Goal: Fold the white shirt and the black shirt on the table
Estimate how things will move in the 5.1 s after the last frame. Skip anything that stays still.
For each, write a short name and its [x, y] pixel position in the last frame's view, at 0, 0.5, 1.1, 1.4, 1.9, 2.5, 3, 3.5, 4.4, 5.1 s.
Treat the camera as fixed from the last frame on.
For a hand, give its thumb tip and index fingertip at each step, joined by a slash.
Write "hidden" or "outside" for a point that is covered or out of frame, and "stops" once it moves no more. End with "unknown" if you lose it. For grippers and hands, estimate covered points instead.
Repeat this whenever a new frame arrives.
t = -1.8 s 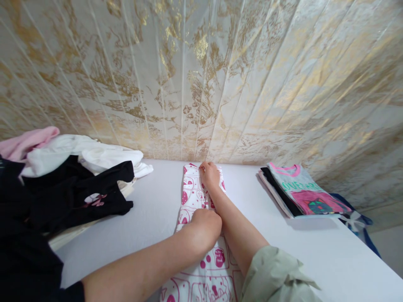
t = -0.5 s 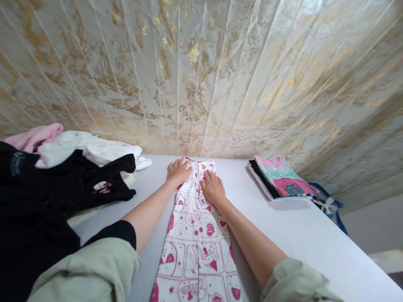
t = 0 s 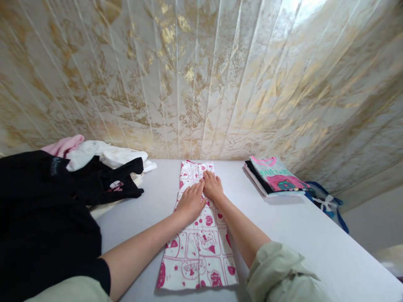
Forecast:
left hand: [205, 197]/[203, 184] [208, 206]/[201, 189] [208, 260]/[204, 227] outside/[209, 271] [182, 198]/[185, 197] [176, 187]/[180, 184] [176, 196]/[180, 192] [178, 198]/[183, 196] [197, 205]/[201, 197] [192, 199]/[196, 202]
right hand: [203, 180]/[204, 172] [205, 191]/[206, 180] [212, 230]/[211, 210] [219, 266]/[210, 239] [188, 246]/[188, 220] stops

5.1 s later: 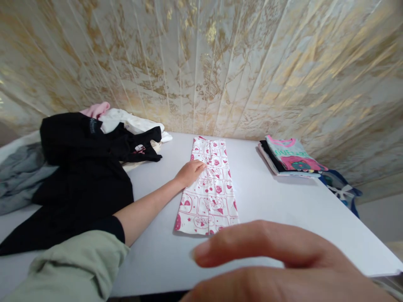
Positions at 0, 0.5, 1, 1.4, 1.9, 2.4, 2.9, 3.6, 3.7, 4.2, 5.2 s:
white shirt with pink print: [208, 185] [208, 185] [209, 180] [209, 179] [209, 178] [208, 181] [200, 191] [207, 176] [208, 176] [206, 173] [206, 172]
left hand: [204, 167]/[207, 170] [203, 226]/[201, 223] [202, 229]/[202, 227] [198, 224]/[202, 226] [200, 226]/[205, 221] [206, 224]/[204, 230] [205, 165]/[214, 190] [196, 162]/[205, 174] [198, 167]/[204, 173] [198, 168]/[201, 170] [190, 166]/[193, 164]

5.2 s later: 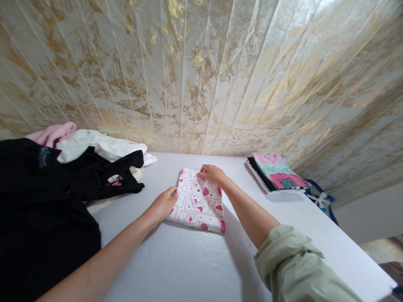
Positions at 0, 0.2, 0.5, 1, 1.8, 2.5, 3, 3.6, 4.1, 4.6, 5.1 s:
white shirt with pink print: [198, 201] [198, 202] [198, 201] [200, 199] [200, 199] [213, 204] [208, 205] [213, 222] [211, 220] [208, 222] [206, 223]
left hand: [180, 197]/[183, 193] [180, 196]/[183, 190] [179, 196]/[181, 189] [202, 223]/[197, 201] [203, 238]/[207, 215] [198, 213]/[204, 212] [195, 207]/[200, 205] [221, 249]/[224, 235] [217, 267]/[212, 240] [200, 221]/[199, 227] [212, 185]/[213, 185]
right hand: [198, 175]/[202, 174] [198, 174]/[200, 174] [201, 172]/[202, 170] [205, 188]/[207, 176] [224, 229]/[213, 223] [232, 213]/[225, 208] [222, 166]/[219, 161] [237, 200]/[237, 192] [227, 192]/[225, 186] stops

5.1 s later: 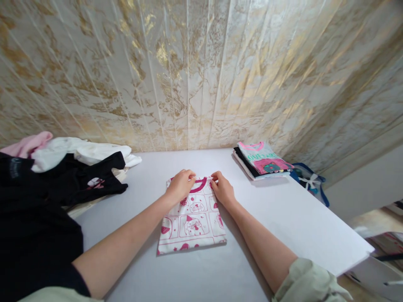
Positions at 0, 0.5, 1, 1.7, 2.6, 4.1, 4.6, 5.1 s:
white shirt with pink print: [192, 215] [193, 217] [192, 216] [192, 216] [192, 216] [193, 212] [183, 251] [184, 253]
left hand: [193, 178]/[195, 177] [204, 180]/[207, 177] [205, 177]/[205, 177] [206, 178]/[207, 178] [204, 180]/[205, 180] [185, 202]/[191, 194] [174, 207]/[177, 206] [178, 209]/[182, 202]
right hand: [213, 182]/[211, 178] [214, 180]/[212, 179] [210, 179]/[210, 180] [208, 180]/[209, 178] [211, 183]/[213, 181] [204, 188]/[201, 183] [200, 193]/[198, 197] [190, 195]/[186, 197]

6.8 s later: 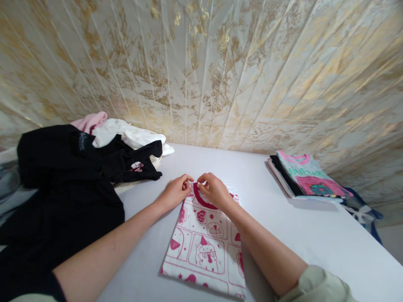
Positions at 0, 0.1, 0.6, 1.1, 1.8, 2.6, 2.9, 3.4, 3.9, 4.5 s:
left hand: [190, 188]/[193, 183] [191, 188]/[193, 184] [195, 187]/[196, 187] [194, 187]/[194, 186] [194, 187]/[195, 182] [193, 186]/[191, 185] [190, 186]/[192, 186] [188, 185]/[190, 185] [198, 201]/[197, 192] [218, 224]/[218, 209]
right hand: [199, 186]/[198, 186] [197, 186]/[196, 185] [197, 186]/[197, 187] [199, 185]/[197, 185] [199, 187]/[196, 183] [196, 188]/[196, 184] [198, 188]/[197, 186] [198, 189]/[200, 188] [212, 179]/[211, 179] [218, 195]/[218, 196]

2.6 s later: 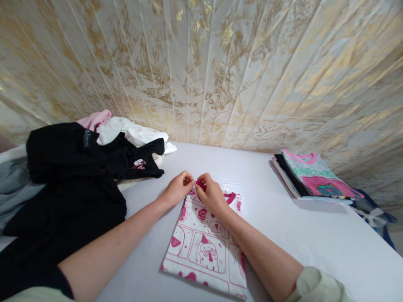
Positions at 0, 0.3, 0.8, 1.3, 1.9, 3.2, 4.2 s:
white shirt with pink print: [207, 239] [206, 239] [207, 238] [207, 238] [209, 234] [208, 231] [208, 231]
left hand: [194, 183]/[193, 183] [191, 184]/[193, 183] [189, 182]/[191, 182] [199, 199]/[199, 190] [219, 222]/[220, 207] [221, 229]/[225, 208] [234, 269]/[242, 238]
right hand: [198, 185]/[197, 182] [199, 186]/[198, 184] [200, 186]/[201, 186] [214, 177]/[212, 177] [220, 193]/[220, 194] [242, 206]/[241, 191] [244, 205]/[238, 202]

